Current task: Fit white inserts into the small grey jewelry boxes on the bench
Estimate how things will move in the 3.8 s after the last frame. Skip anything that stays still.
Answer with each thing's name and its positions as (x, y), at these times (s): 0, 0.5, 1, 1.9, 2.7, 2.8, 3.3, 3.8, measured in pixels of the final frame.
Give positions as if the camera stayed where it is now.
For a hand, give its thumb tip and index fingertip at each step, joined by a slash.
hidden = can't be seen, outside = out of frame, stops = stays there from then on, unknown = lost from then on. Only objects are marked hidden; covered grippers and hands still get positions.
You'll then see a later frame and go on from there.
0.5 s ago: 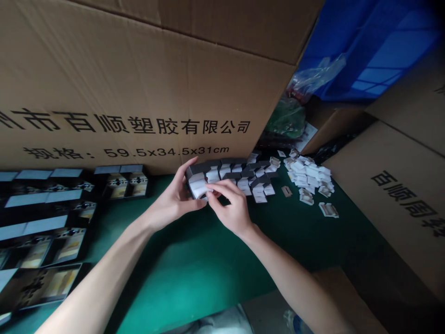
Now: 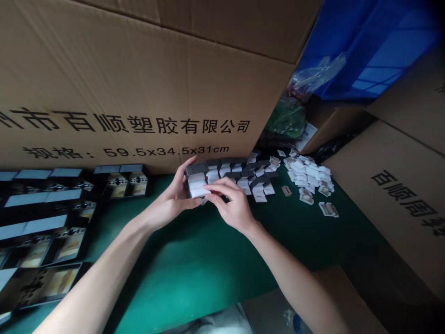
left hand: (203, 198)/(196, 157) (203, 200)/(199, 158) (202, 198)/(197, 157) (201, 200)/(196, 157) (194, 198)/(195, 156) (194, 197)/(196, 156) (193, 197)/(199, 161) (205, 199)/(199, 160)

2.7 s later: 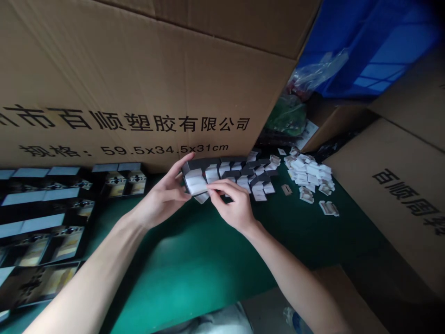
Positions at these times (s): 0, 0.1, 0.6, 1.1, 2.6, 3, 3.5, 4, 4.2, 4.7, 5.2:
left hand: (192, 196)/(194, 154) (193, 196)/(194, 155) (192, 196)/(197, 160) (203, 198)/(198, 158) (201, 187)/(196, 156) (203, 190)/(198, 158) (204, 189)/(199, 165) (205, 195)/(198, 163) (204, 191)/(199, 164) (203, 187)/(200, 163) (205, 194)/(202, 164)
right hand: (213, 190)/(205, 191) (213, 191)/(205, 191) (211, 192)/(202, 193) (214, 191)/(201, 191) (209, 192)/(204, 189) (206, 189)/(207, 191) (206, 190)/(209, 188) (206, 189)/(206, 184) (206, 188)/(207, 184) stops

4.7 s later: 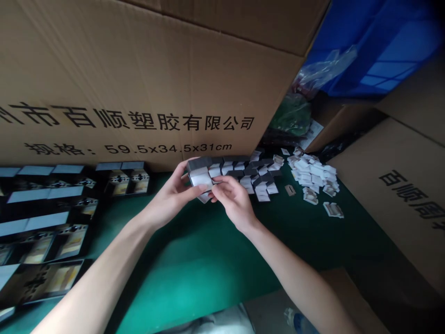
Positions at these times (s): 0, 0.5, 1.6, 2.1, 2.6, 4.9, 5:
small grey jewelry box: (200, 173) (200, 177) (203, 183) (209, 184) (209, 182) (197, 174) (197, 174)
white box insert: (202, 180) (202, 185) (205, 193) (207, 194) (206, 190) (199, 182) (198, 182)
left hand: (207, 186)/(204, 162) (209, 193)/(206, 163) (203, 185)/(211, 176) (209, 187)/(216, 180) (208, 184)/(212, 178) (198, 177)/(195, 175) (198, 177)/(196, 175)
right hand: (211, 188)/(212, 181) (209, 190)/(211, 180) (210, 189)/(211, 185) (211, 187)/(214, 186) (213, 183)/(212, 182) (195, 256)/(189, 250) (205, 229)/(194, 234)

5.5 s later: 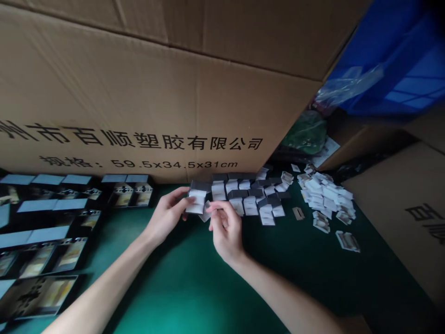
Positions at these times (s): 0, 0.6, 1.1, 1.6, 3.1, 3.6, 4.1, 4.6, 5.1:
small grey jewelry box: (198, 195) (205, 215) (223, 230) (202, 249) (216, 208) (216, 208) stops
white box insert: (196, 202) (204, 219) (223, 233) (207, 254) (219, 212) stops
small grey jewelry box: (140, 191) (140, 191) (140, 191) (140, 191) (140, 191) (140, 191) (145, 188) (157, 191) (177, 199)
white box insert: (206, 214) (206, 215) (206, 215) (207, 209) (180, 212) stops
left hand: (196, 197)/(195, 199) (206, 212)/(214, 204) (206, 207)/(212, 203) (203, 219)/(213, 218) (214, 222)/(217, 219) (213, 221)/(215, 220) (146, 186)/(160, 179) (157, 190)/(172, 182) (180, 194)/(187, 183)
right hand: (213, 212)/(209, 208) (225, 212)/(217, 200) (240, 215)/(226, 212) (208, 232)/(203, 231) (228, 212)/(218, 207) (224, 215)/(214, 212) (217, 224)/(206, 222) (213, 227)/(202, 226) (204, 235)/(194, 227)

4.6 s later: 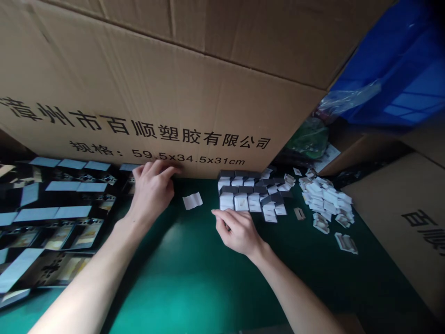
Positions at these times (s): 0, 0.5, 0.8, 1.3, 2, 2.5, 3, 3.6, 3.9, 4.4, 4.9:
small grey jewelry box: (168, 182) (185, 190) (185, 191) (189, 195) (189, 188) (205, 198) (214, 201) stops
white box insert: (193, 200) (193, 200) (193, 200) (199, 227) (214, 206) (219, 206) (214, 208) (216, 206) (214, 204) (213, 202) (211, 201)
left hand: (169, 180)/(183, 174) (190, 185)/(196, 176) (193, 184)/(193, 173) (188, 183)/(190, 179) (193, 177)/(191, 172) (203, 186)/(204, 179) (214, 199)/(217, 183) (220, 209)/(226, 187) (218, 209)/(225, 186) (218, 209)/(224, 185) (213, 210)/(222, 186)
right hand: (220, 217)/(210, 215) (211, 224)/(201, 216) (199, 235)/(194, 222) (205, 227)/(203, 222) (224, 211)/(218, 206) (229, 209)/(225, 204) (224, 211)/(220, 205) (223, 209)/(219, 203) (220, 214)/(216, 203) (224, 215)/(217, 195) (224, 216)/(215, 195)

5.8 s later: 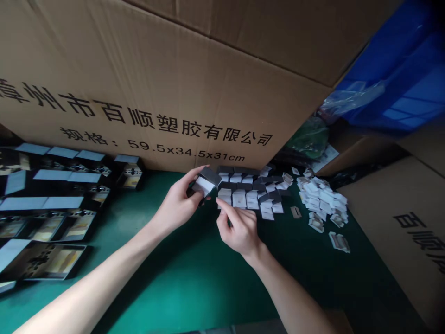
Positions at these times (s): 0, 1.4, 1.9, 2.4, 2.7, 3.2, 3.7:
small grey jewelry box: (205, 184) (222, 199) (226, 201) stops
white box insert: (203, 186) (221, 202) stops
left hand: (206, 191)/(209, 167) (211, 202)/(224, 188) stops
right hand: (226, 211)/(215, 200) (231, 202)/(223, 187) (224, 203)/(224, 185) (229, 201)/(223, 187) (228, 202)/(220, 186) (231, 205)/(221, 186) (233, 204)/(223, 188)

